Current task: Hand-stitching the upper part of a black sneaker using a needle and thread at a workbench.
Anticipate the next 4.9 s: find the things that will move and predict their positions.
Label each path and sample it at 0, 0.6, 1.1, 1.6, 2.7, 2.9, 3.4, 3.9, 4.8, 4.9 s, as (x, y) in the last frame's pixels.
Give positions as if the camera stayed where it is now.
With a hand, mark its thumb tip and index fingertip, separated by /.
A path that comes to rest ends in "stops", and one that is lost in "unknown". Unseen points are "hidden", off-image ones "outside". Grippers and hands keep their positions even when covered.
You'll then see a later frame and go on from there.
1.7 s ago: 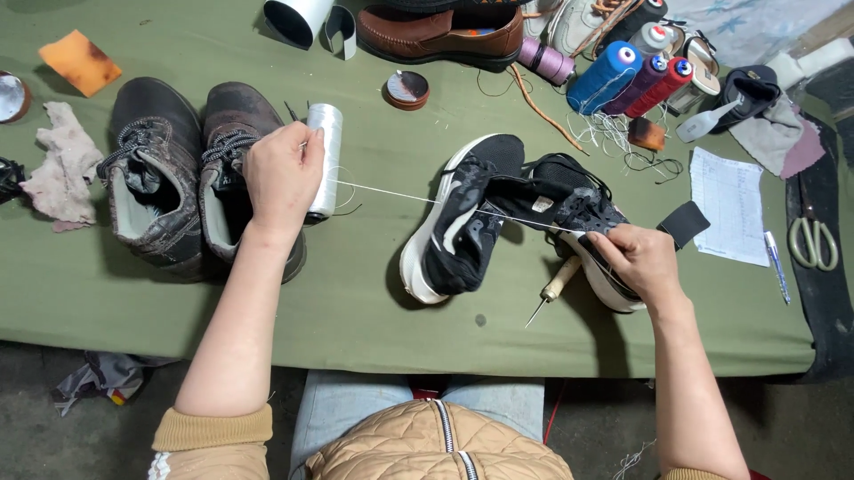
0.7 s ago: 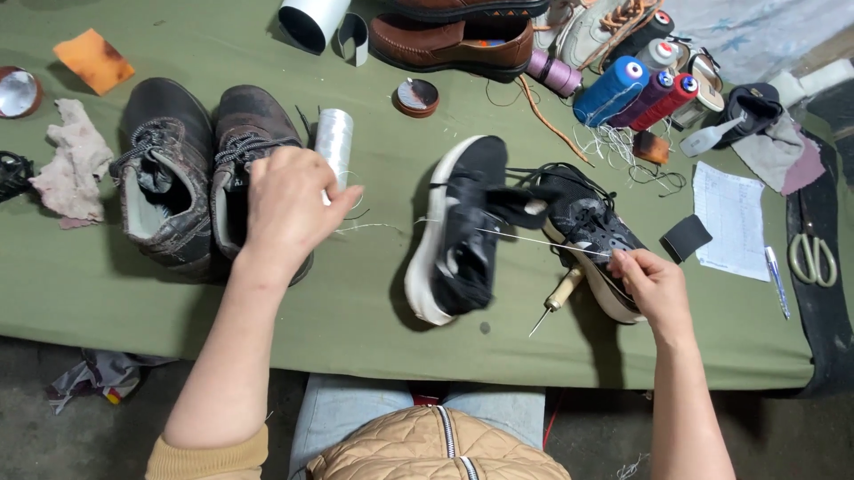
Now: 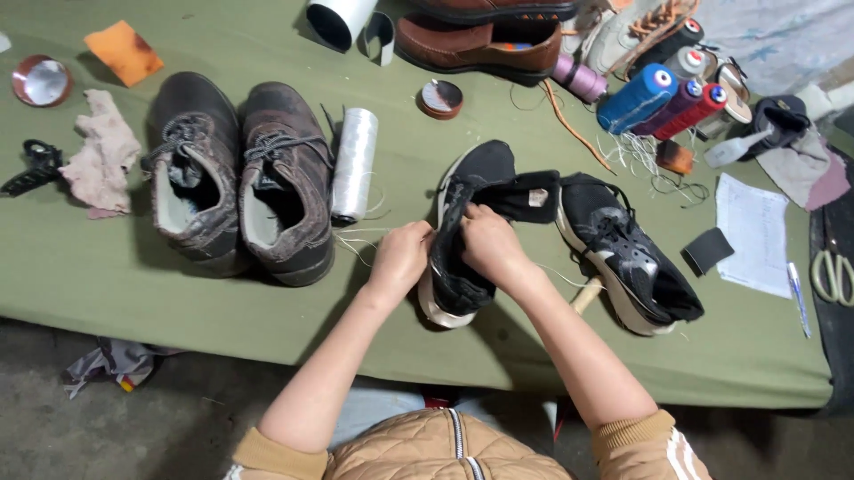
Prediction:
black sneaker with white sole: (467, 233) (479, 230) (474, 231) (486, 237) (495, 226) (498, 226) (498, 232) (499, 231) (514, 220) (519, 224)
wooden-handled stitching awl: (586, 296) (586, 296) (586, 296) (586, 296) (577, 301) (559, 275) (510, 239) (509, 241) (522, 252) (525, 256)
white stitching thread: (363, 236) (378, 227) (431, 224) (429, 221) (453, 219) stops
left hand: (429, 236)/(434, 238) (412, 203)/(419, 220) (398, 195)/(408, 208) (400, 240)/(388, 218) (452, 224)/(445, 217) (453, 226)/(447, 222) (462, 222)/(456, 222) (462, 219)/(457, 221) (498, 267)/(484, 239) (506, 271)/(493, 242)
right hand: (474, 248)/(462, 226) (508, 194)/(505, 205) (506, 192)/(502, 206) (515, 191)/(511, 193) (574, 307)/(573, 285) (565, 286)/(564, 256) (513, 250)/(511, 237) (513, 248)/(511, 234) (520, 259)/(519, 240) (523, 261)/(524, 243)

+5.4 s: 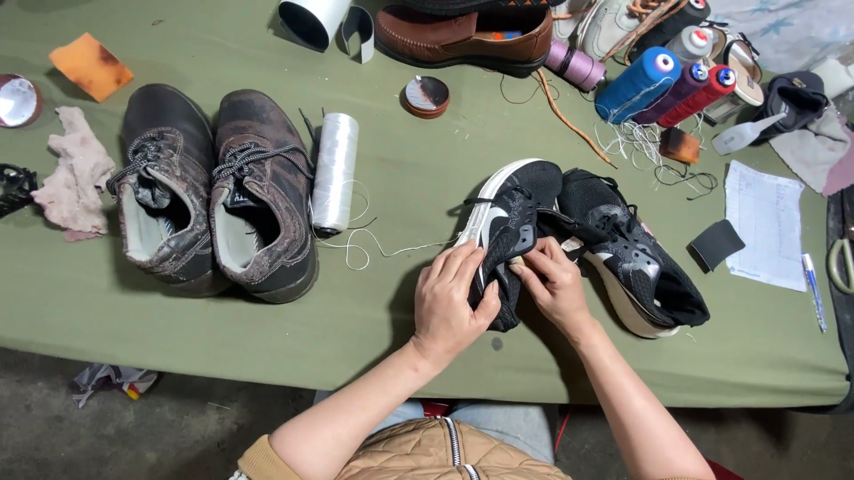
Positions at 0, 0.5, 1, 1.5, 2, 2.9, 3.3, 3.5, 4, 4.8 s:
black sneaker with white sole: (504, 233) (503, 230) (494, 245) (491, 245) (493, 247) (491, 244) (493, 261) (494, 260) (494, 260) (501, 266)
white stitching thread: (404, 249) (404, 249) (372, 251) (447, 244) (465, 240) (463, 242) (457, 255) (455, 255) (456, 258) (459, 278)
left hand: (496, 287)/(483, 253) (495, 282)/(480, 252) (458, 245)/(459, 235) (433, 234)/(436, 233) (464, 231)/(465, 225) (450, 224)/(453, 224) (447, 223)/(447, 223) (444, 223)/(443, 224) (443, 216)/(444, 220) (455, 224)/(457, 228)
right hand: (515, 265)/(512, 248) (500, 261)/(510, 259) (498, 261)/(504, 251) (500, 258)/(507, 256) (500, 260)/(512, 260) (507, 257)/(516, 261) (522, 284)/(517, 269) (510, 285)/(511, 273) (501, 280)/(509, 272) (509, 291)/(507, 271)

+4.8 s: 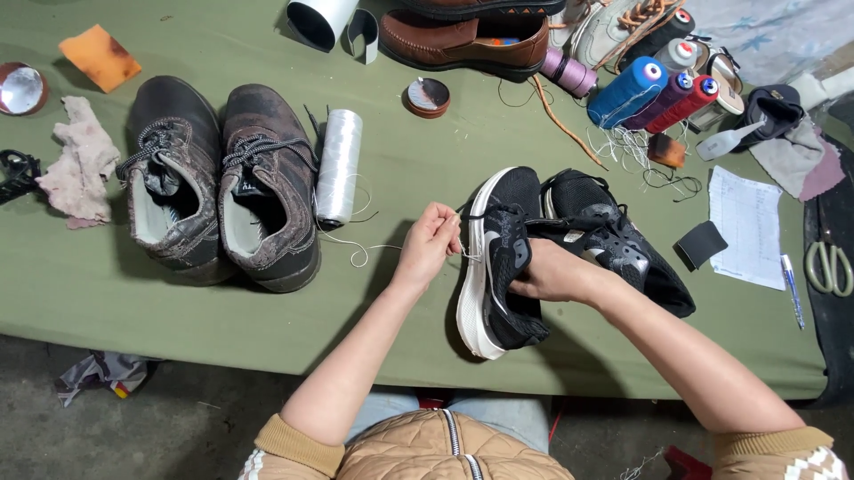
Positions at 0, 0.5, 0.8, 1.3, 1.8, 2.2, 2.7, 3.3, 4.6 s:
black sneaker with white sole: (498, 259) (481, 249) (490, 242) (492, 245) (494, 250) (491, 249) (499, 244) (504, 246) (516, 245)
wooden-handled stitching awl: hidden hidden (513, 303) (529, 296) (538, 303) (536, 307) (541, 310) (584, 318) (534, 298)
white stitching thread: (464, 255) (455, 227) (401, 228) (396, 219) (396, 216) (393, 217) (407, 193) (396, 226) (392, 235)
left hand: (454, 217)/(456, 221) (446, 181)/(449, 186) (457, 180)/(460, 184) (448, 169)/(453, 172) (449, 167)/(453, 169) (447, 166)/(450, 169) (470, 259)/(468, 229) (462, 246)/(463, 227) (498, 248)/(495, 245)
right hand: (505, 283)/(503, 264) (474, 260)/(486, 251) (473, 256)/(489, 255) (490, 259)/(480, 246) (504, 268)/(491, 260) (493, 266)/(493, 267) (500, 271)/(501, 275) (525, 276)/(529, 286) (525, 300)/(533, 293)

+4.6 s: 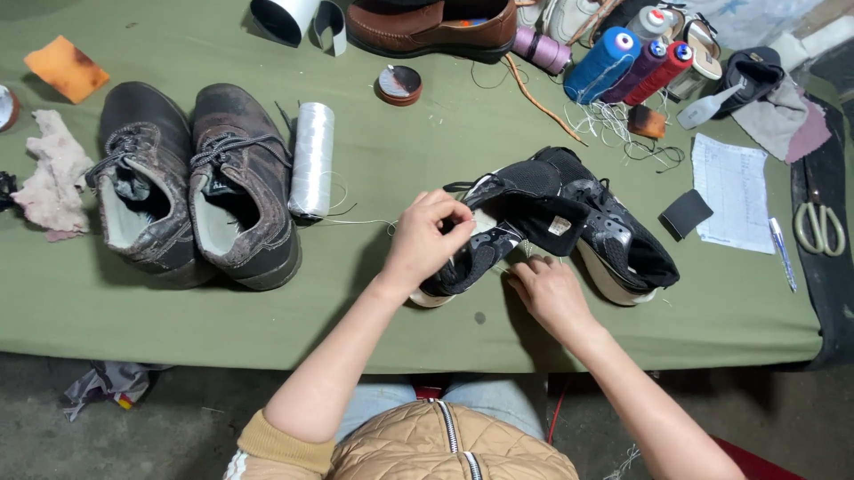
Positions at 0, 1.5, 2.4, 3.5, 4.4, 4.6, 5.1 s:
black sneaker with white sole: (491, 224) (486, 227) (478, 232) (478, 236) (477, 250) (486, 253) (489, 253)
wooden-handled stitching awl: (515, 276) (534, 277) stops
white stitching thread: (367, 223) (366, 217) (359, 219) (396, 205) (385, 255) (348, 238) (404, 197)
left hand: (473, 228)/(471, 226) (463, 229)/(470, 228) (425, 232)/(430, 212) (332, 135)/(340, 158) (352, 216)/(334, 200) (430, 253)/(435, 212) (436, 225)/(454, 245)
right hand: (511, 281)/(518, 273) (527, 225)/(519, 203) (581, 213)/(554, 229) (529, 208)/(534, 232) (495, 255)/(494, 236) (499, 266)/(504, 255) (513, 241)/(507, 241)

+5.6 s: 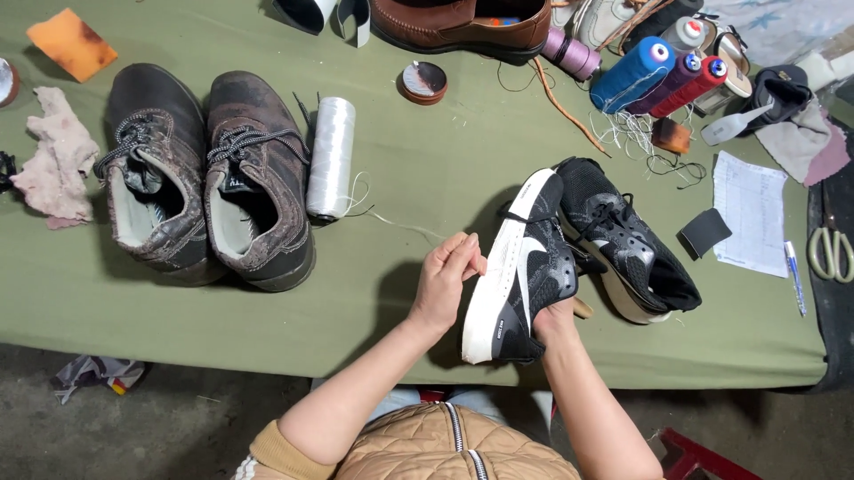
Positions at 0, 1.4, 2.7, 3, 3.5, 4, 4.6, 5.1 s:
black sneaker with white sole: (520, 267) (492, 222) (500, 236) (492, 232) (489, 238) (487, 237) (489, 239) (504, 235)
wooden-handled stitching awl: (580, 308) (580, 308) (699, 381) (791, 395) (574, 294) (502, 255) (502, 257) (510, 268)
white stitching thread: (420, 232) (415, 222) (571, 307) (620, 341) (344, 250) stops
left hand: (473, 235)/(475, 270) (362, 229)/(360, 245) (455, 241)/(457, 225) (444, 227)/(449, 223) (444, 239)/(443, 229) (444, 239)/(444, 228) (443, 239)/(447, 226) (477, 284)/(468, 247)
right hand: (535, 261)/(533, 248) (571, 245)/(563, 247) (682, 391)/(683, 384) (762, 396)/(767, 393) (564, 308)/(558, 279) (501, 270)/(498, 250) (504, 270)/(499, 255) (509, 279)/(503, 256)

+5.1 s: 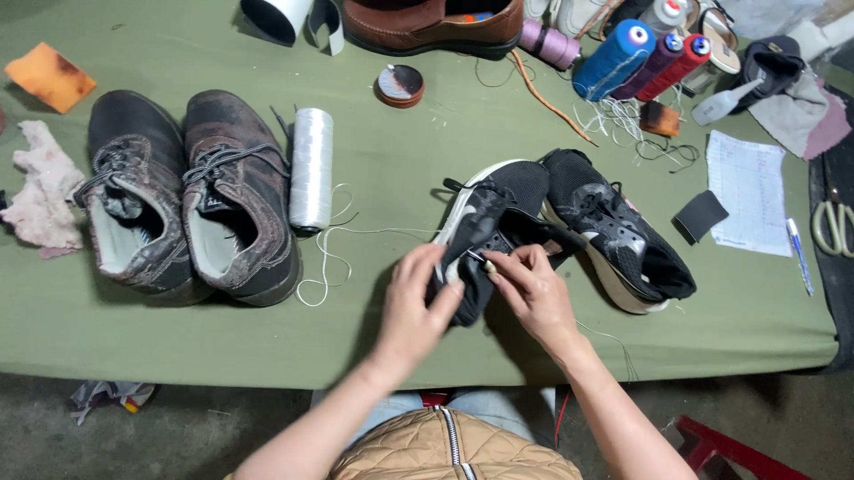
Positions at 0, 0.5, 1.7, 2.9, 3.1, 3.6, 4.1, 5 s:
black sneaker with white sole: (483, 233) (495, 239) (482, 237) (472, 247) (472, 245) (468, 245) (471, 245) (475, 249)
wooden-handled stitching awl: (490, 267) (513, 283) (495, 275) (490, 271) (491, 269) (490, 268) (488, 266) (495, 271)
white stitching thread: (380, 231) (380, 231) (380, 231) (380, 231) (380, 231) (429, 233) (345, 263) (438, 244)
left hand: (456, 285)/(445, 248) (487, 310)/(477, 270) (474, 301)/(462, 263) (409, 250)/(414, 222) (436, 247)/(443, 222) (431, 238)/(431, 235) (436, 248)/(438, 245) (418, 246)/(424, 249)
right hand: (494, 277)/(485, 254) (507, 285)/(507, 274) (486, 277)/(496, 271) (481, 274)/(487, 264) (482, 274)/(488, 264) (480, 274)/(486, 261) (479, 271)/(487, 256) (486, 269)/(495, 259)

